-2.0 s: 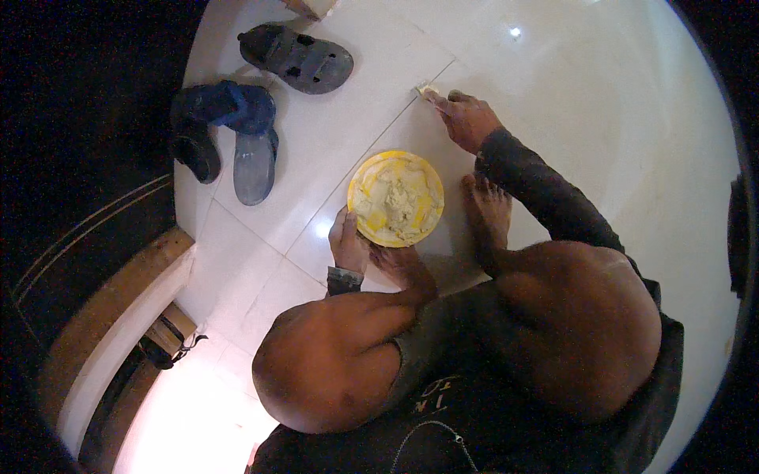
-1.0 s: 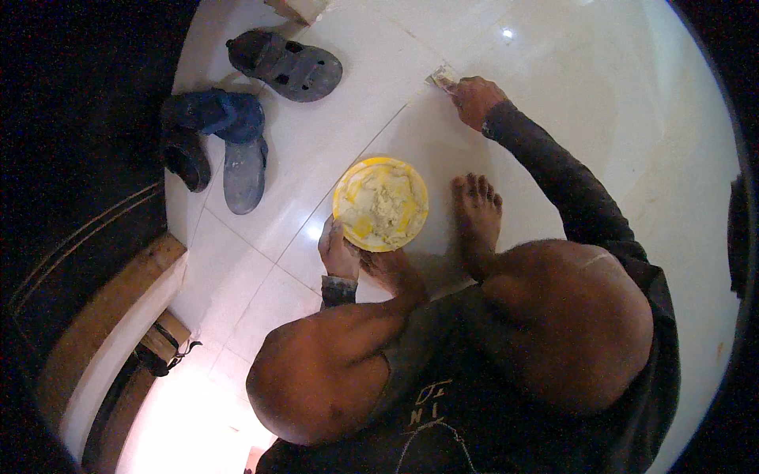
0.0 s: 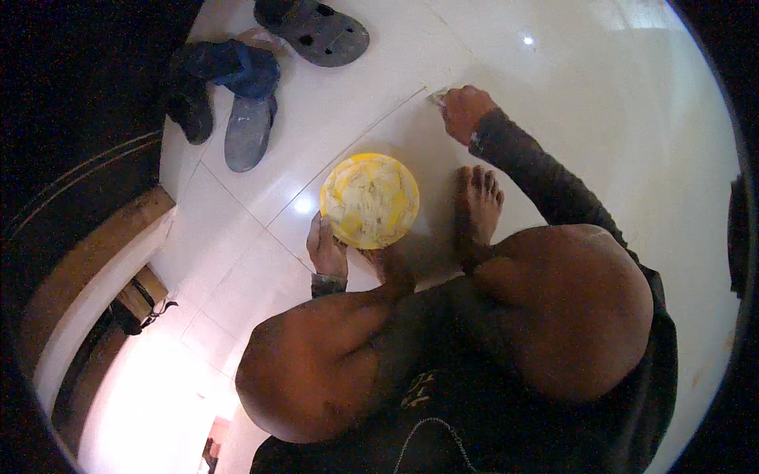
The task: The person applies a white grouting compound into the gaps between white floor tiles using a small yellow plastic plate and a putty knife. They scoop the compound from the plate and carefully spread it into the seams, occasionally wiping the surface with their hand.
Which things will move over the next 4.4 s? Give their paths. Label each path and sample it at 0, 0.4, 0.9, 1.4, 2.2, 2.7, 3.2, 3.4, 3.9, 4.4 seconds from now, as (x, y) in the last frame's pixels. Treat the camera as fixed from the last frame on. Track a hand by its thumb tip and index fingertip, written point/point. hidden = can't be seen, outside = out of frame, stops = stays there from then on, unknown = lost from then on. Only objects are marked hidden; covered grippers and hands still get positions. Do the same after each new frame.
yellow plastic plate of grout: (370, 200) (362, 190) (358, 179) (353, 168) (372, 166) stops
putty knife with yellow handle: (442, 100) (405, 89) (419, 77) (439, 55) (382, 83) (424, 54) (450, 45) (459, 42) (440, 54) (396, 77)
left hand: (324, 219)/(330, 205) (315, 213)/(323, 201) (315, 197)/(321, 186) (312, 187)/(319, 175) (332, 173)/(336, 163) (332, 176)/(329, 168) (335, 176)/(333, 167) stops
right hand: (443, 112)/(448, 107) (417, 105)/(407, 92) (425, 85)/(431, 81) (437, 66)/(448, 60) (392, 97)/(383, 86) (429, 73)/(432, 65) (447, 52)/(443, 39) (454, 48)/(451, 36) (440, 59)/(450, 50) (398, 71)/(405, 70)

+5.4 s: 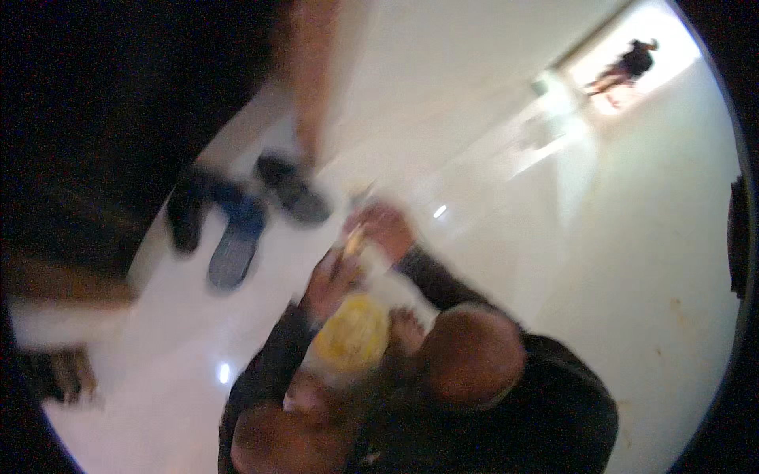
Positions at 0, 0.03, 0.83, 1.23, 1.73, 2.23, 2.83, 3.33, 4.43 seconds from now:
putty knife with yellow handle: (356, 228) (344, 233) (317, 229) (407, 196) (407, 240) (340, 272) (373, 273) (337, 275) (361, 281)
left hand: (343, 264)/(347, 254) (341, 264)/(346, 255) (309, 246)/(317, 257) (114, 326)/(113, 326) (97, 454)/(96, 456) (255, 340)/(250, 331) (242, 279)/(235, 270) (318, 339)/(310, 327) (246, 435)/(229, 432)
right hand: (349, 216)/(343, 219) (346, 217)/(341, 222) (323, 216)/(323, 213) (415, 183)/(408, 173) (397, 231)/(393, 233) (346, 284)/(334, 265) (376, 282)/(368, 266) (348, 289)/(339, 275) (363, 291)/(348, 278)

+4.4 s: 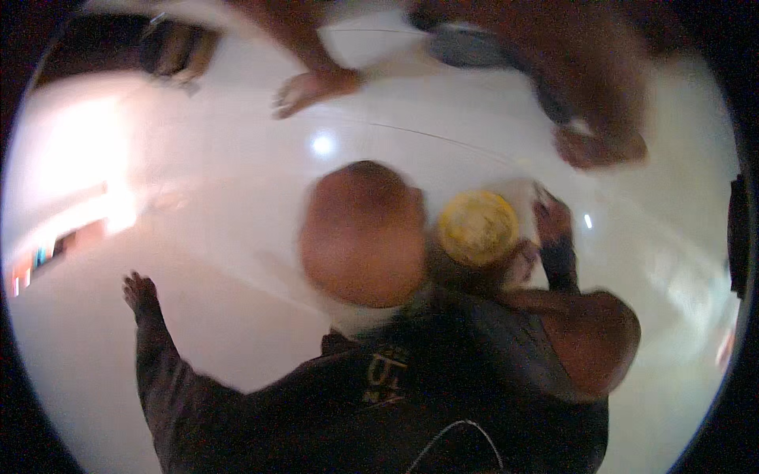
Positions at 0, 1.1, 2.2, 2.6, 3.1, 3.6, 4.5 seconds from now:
yellow plastic plate of grout: (478, 228) (481, 229) (444, 224) (446, 208) (463, 185) (461, 202) (384, 171)
putty knife with yellow handle: (542, 197) (538, 182) (511, 174) (529, 193) (474, 219) (457, 244) (479, 213)
left hand: (343, 187)/(334, 173) (459, 202)/(460, 192) (410, 198)/(415, 200) (413, 190)/(422, 188) (426, 174)/(432, 169) (428, 186)/(432, 179) (341, 176)/(347, 168)
right hand: (536, 203)/(538, 183) (531, 195)/(535, 192) (503, 188)/(507, 183) (523, 199)/(528, 181) (476, 235)/(472, 212) (454, 251)/(458, 248) (473, 227)/(479, 220)

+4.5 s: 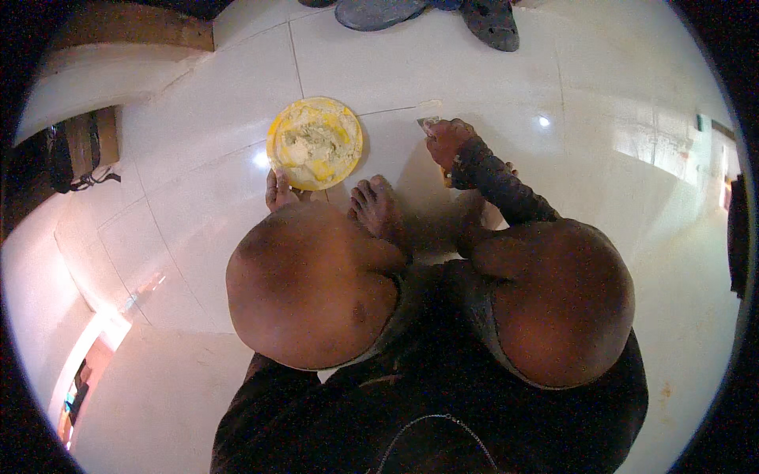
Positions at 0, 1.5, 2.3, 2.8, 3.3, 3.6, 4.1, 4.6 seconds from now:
yellow plastic plate of grout: (315, 143) (313, 152) (311, 144) (298, 137) (356, 172) (347, 160) stops
putty knife with yellow handle: (432, 132) (460, 118) (453, 119) (526, 178) (520, 213) (466, 190) (468, 154) (497, 163)
left hand: (279, 174)/(281, 164) (363, 186)/(360, 175) (284, 179)/(281, 170) (250, 159)/(251, 143) (316, 164)/(321, 156) (308, 163)/(313, 153) stops
right hand: (433, 148)/(436, 139) (458, 134)/(461, 128) (450, 131)/(443, 112) (529, 176)/(516, 169) (514, 223)/(510, 218) (466, 207)/(468, 192) (470, 170)/(471, 163) (494, 175)/(498, 177)

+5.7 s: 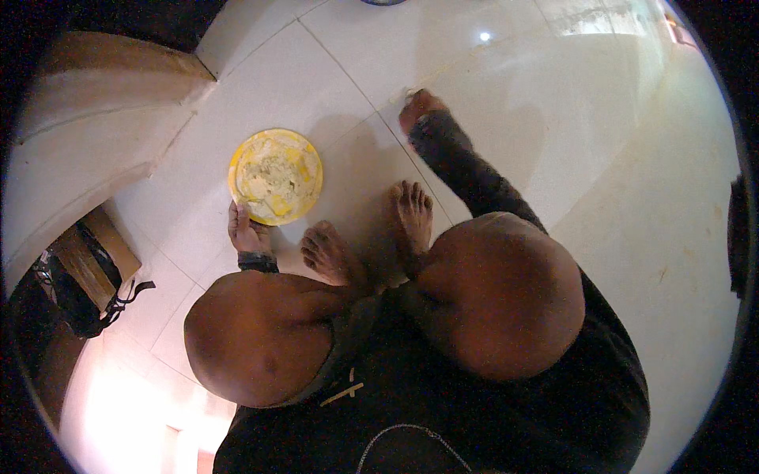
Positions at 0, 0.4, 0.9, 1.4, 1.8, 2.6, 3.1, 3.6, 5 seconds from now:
putty knife with yellow handle: (410, 96) (495, 55) (471, 56) (420, 107) (394, 108) (422, 114) (383, 88) (390, 81) (320, 14)
right hand: (404, 113)/(410, 110) (492, 60)/(492, 59) (476, 69)/(469, 56) (424, 118)/(424, 111) (405, 133)/(399, 118) (437, 126)/(426, 116) (406, 83)/(376, 84) (420, 73)/(385, 81) (327, 20)/(331, 15)

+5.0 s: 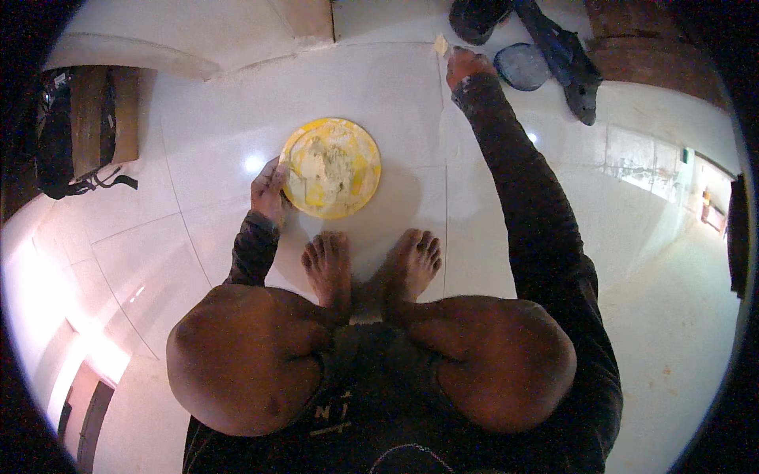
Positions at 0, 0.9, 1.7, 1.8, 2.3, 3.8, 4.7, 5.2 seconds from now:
putty knife with yellow handle: (448, 53) (454, 98) (465, 155) (462, 159) (457, 82) (442, 61) (467, 102) (458, 85)
right hand: (451, 62)/(455, 59) (457, 118)/(460, 110) (469, 162)/(470, 156) (466, 166)/(465, 160) (473, 93)/(463, 80) (468, 73)/(448, 53) (483, 113)/(471, 96) (473, 94)/(458, 77)

